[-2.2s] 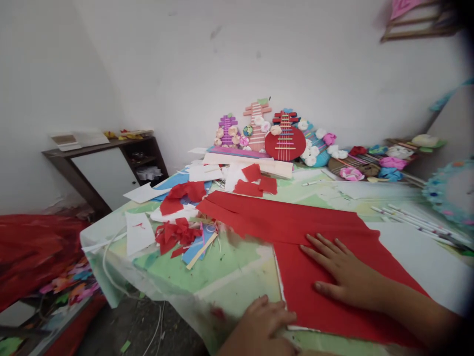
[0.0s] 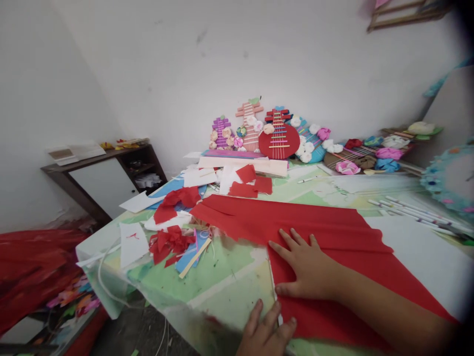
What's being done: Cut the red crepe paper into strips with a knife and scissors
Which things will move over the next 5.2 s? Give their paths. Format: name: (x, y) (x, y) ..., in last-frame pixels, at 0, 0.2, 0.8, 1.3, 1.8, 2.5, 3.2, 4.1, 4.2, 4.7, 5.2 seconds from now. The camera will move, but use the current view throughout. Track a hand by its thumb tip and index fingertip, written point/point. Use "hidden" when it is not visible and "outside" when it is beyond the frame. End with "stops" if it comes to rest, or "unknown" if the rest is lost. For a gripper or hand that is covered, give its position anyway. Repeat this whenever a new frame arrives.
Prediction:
pale yellow rectangular card: hidden hidden hidden (315, 297) (295, 281) (297, 290) stops
left hand: (287, 349)/(289, 327) outside/(289, 323) unknown
right hand: (275, 289)/(269, 240) (298, 294)/(284, 239) unknown

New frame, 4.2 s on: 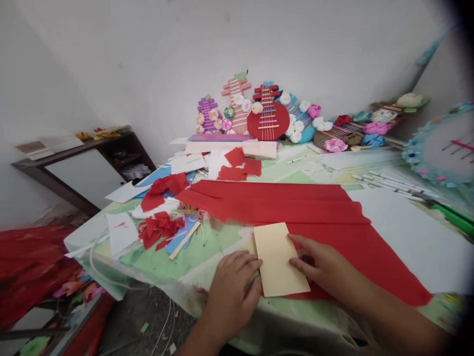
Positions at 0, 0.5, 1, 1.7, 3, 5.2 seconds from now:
left hand: (257, 276)/(266, 266) (278, 260)/(273, 239) (281, 259)/(274, 239) (281, 261)/(276, 240) (286, 268)/(284, 251) (293, 261)/(295, 250)
right hand: (291, 258)/(284, 238) (291, 259)/(283, 242) (291, 261)/(286, 245) (291, 276)/(281, 244) (298, 249)/(287, 233) (471, 212)/(470, 210)

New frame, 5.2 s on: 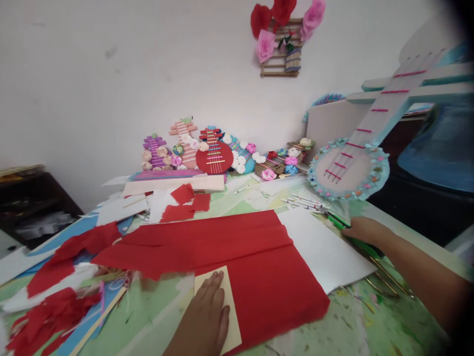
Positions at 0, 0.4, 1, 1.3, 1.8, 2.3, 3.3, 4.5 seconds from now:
green and black utility knife: (354, 237) (343, 235) (314, 228) (310, 231) (310, 245) (312, 248) (317, 256) (309, 266)
left hand: (224, 305)/(229, 290) (223, 303)/(229, 287) (219, 302)/(229, 287) (219, 302)/(230, 285) (218, 301)/(232, 282) (218, 299)/(233, 281) (220, 300)/(225, 290) (220, 300)/(228, 288)

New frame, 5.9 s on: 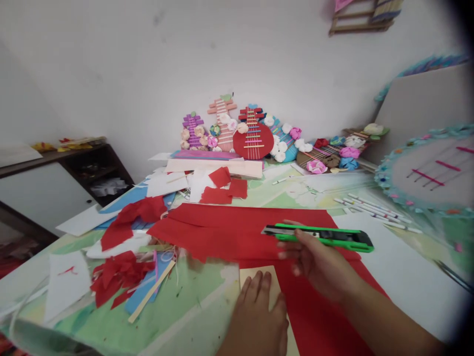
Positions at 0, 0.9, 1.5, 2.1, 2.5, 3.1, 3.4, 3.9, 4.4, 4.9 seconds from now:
green and black utility knife: (320, 236) (279, 230) (287, 233) (288, 236) (288, 234) (279, 237) (280, 241) stops
left hand: (285, 318)/(282, 295) (290, 316)/(278, 296) (295, 336)/(281, 294) (303, 335)/(282, 294) (300, 337)/(282, 293) (273, 302)/(273, 301) (270, 304)/(270, 299) (266, 301)/(275, 290) (268, 303)/(273, 293) (297, 333)/(275, 292)
right hand: (290, 231)/(287, 234) (258, 231)/(257, 232) (261, 234)/(253, 231) (262, 235)/(254, 232) (262, 232)/(254, 232) (247, 250)/(243, 247) (249, 259)/(246, 255) (245, 264)/(253, 271) stops

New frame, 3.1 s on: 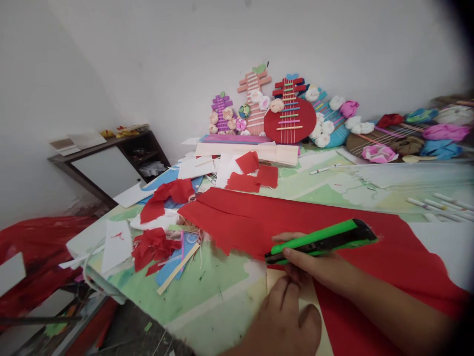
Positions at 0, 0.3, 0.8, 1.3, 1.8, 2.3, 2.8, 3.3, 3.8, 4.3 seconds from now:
green and black utility knife: (323, 241) (324, 247) (327, 253) (322, 251) (326, 251) (321, 251) (320, 250) (324, 252) stops
left hand: (306, 316)/(305, 314) (301, 316)/(302, 310) (296, 311)/(309, 301) (299, 313)/(305, 303) outside/(309, 304) outside/(309, 305) (331, 344)/(311, 306) (296, 309)/(307, 304) (297, 310)/(308, 305) (308, 310)/(308, 306)
right hand: (277, 250)/(271, 244) (280, 261)/(276, 255) (274, 266)/(283, 276) (273, 266)/(280, 273) (275, 265)/(285, 275) (274, 266)/(285, 274) (273, 265)/(281, 274) (275, 266)/(286, 276) (275, 266)/(282, 275) (276, 264)/(284, 272)

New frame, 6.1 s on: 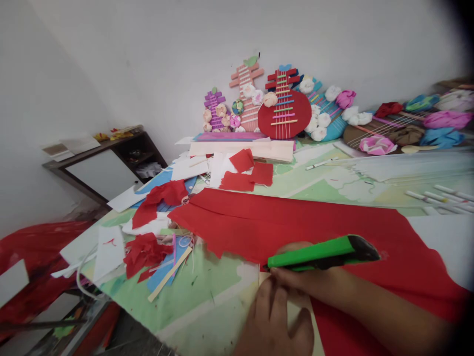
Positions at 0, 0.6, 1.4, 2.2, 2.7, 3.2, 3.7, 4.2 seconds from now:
green and black utility knife: (323, 255) (320, 255) (322, 259) (326, 256) (322, 253) (325, 246) (326, 250) (324, 250)
left hand: (300, 312)/(299, 304) (290, 313)/(302, 309) (308, 319)/(303, 305) (298, 313)/(301, 308) (296, 314)/(296, 310) (298, 311)/(296, 303) (303, 317)/(301, 315) (299, 316)/(301, 315)
right hand: (272, 268)/(283, 280) (270, 270)/(280, 281) (271, 269)/(285, 282) (272, 269)/(285, 281) (274, 272)/(282, 281) (276, 265)/(276, 269) (279, 272)/(274, 270) (277, 269)/(278, 276)

